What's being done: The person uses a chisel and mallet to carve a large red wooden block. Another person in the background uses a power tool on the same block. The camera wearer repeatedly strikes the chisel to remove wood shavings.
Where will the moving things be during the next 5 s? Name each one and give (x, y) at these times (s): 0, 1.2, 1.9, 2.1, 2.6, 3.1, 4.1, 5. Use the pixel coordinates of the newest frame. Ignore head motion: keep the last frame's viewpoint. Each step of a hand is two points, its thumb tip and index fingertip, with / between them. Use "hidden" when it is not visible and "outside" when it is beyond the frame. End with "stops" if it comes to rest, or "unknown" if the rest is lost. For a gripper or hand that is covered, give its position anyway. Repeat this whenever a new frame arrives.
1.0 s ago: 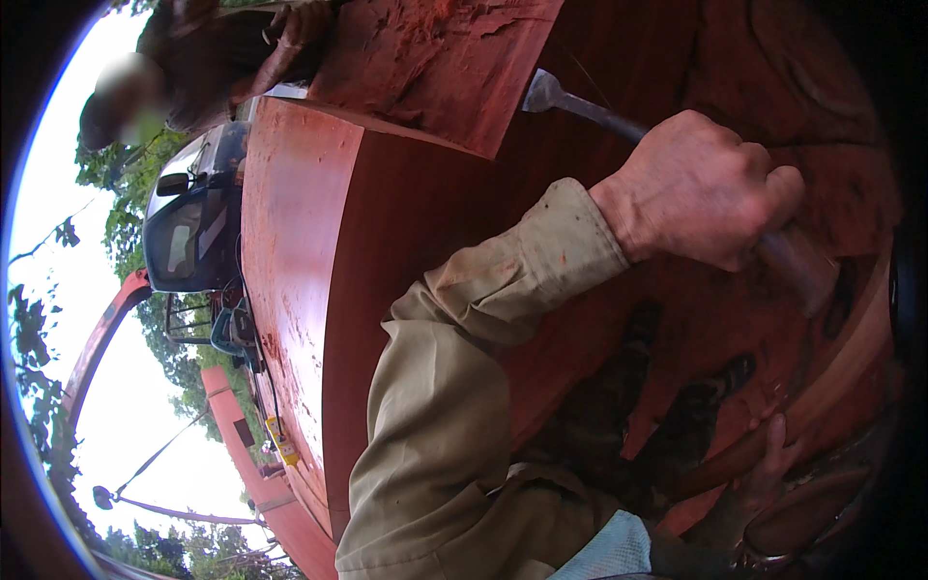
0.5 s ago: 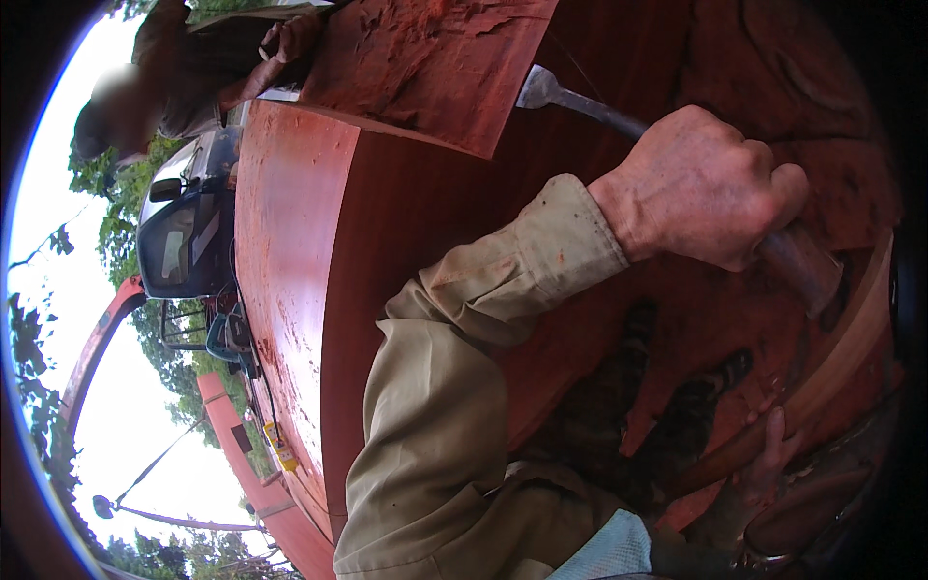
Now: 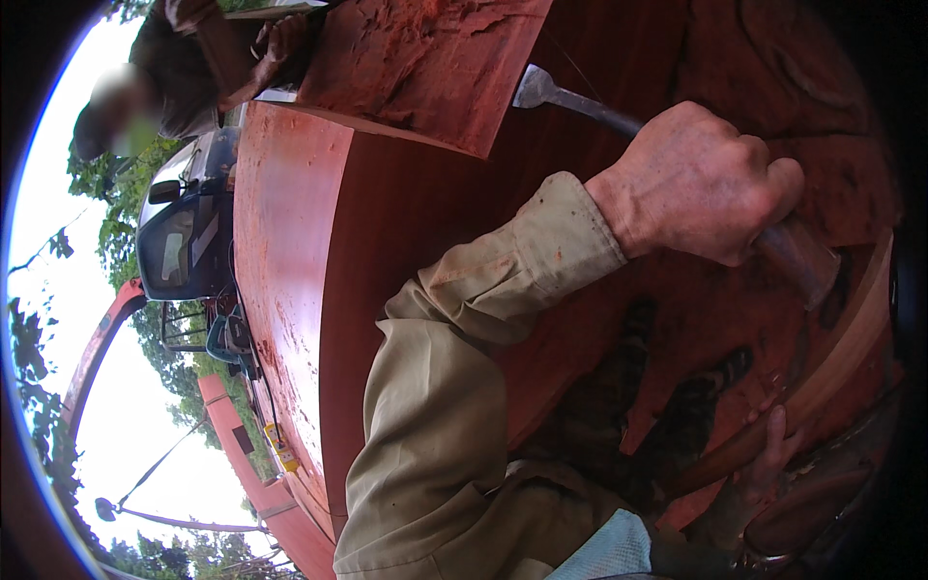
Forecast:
metal chisel with wooden handle: (628, 125) (629, 119) (627, 111) (626, 106) (617, 98) (656, 192) (646, 190) (619, 181)
wooden club mallet: (832, 374) (832, 376) (834, 400) (848, 398) (848, 368) (845, 351) (838, 388) (822, 394)
left hand: (740, 212)/(747, 191) (745, 203)/(748, 180) (755, 181)/(755, 160) (758, 174)/(755, 154) (756, 168)/(755, 140) (752, 303)/(748, 274) (752, 311)/(758, 280) (723, 257)/(726, 242)
right hand: (779, 409)/(789, 387) (780, 408)/(787, 388) (801, 409)/(805, 382) (825, 416)/(832, 366) (811, 384)/(830, 334) (776, 379)/(794, 338) (788, 404)/(797, 366) (790, 408)/(796, 378)

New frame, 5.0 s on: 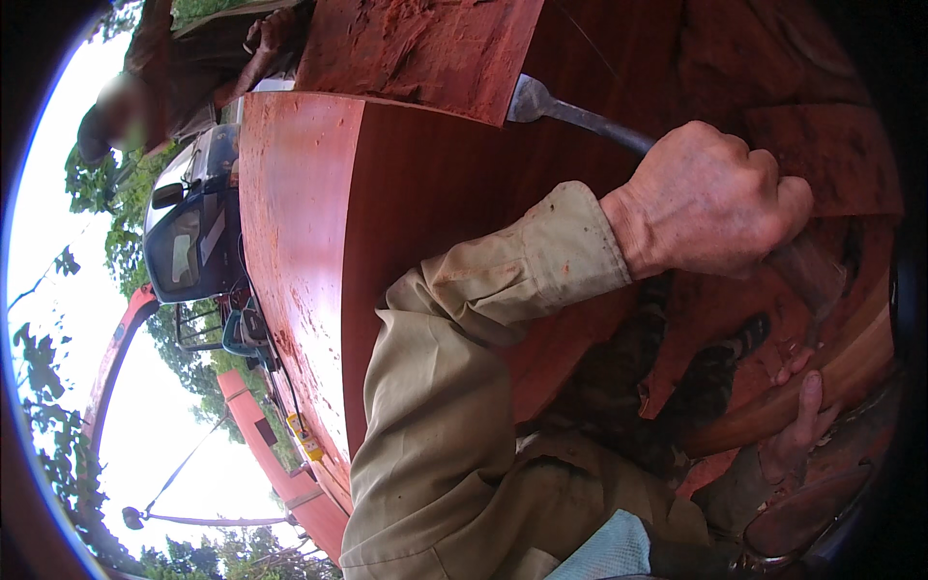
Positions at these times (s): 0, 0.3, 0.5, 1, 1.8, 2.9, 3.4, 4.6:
metal chisel with wooden handle: (641, 144) (638, 142) (641, 145) (636, 140) (627, 131) (652, 152) (616, 130) (608, 101)
wooden club mallet: (844, 362) (843, 362) (844, 362) (846, 361) (852, 374) (849, 404) (851, 388) (861, 317)
right hand: (814, 375)/(818, 345) (814, 374)/(818, 347) (814, 374)/(818, 348) (815, 373)/(817, 346) (827, 392)/(833, 350) (799, 413)/(815, 371) (806, 409)/(823, 366) (777, 380)/(810, 337)

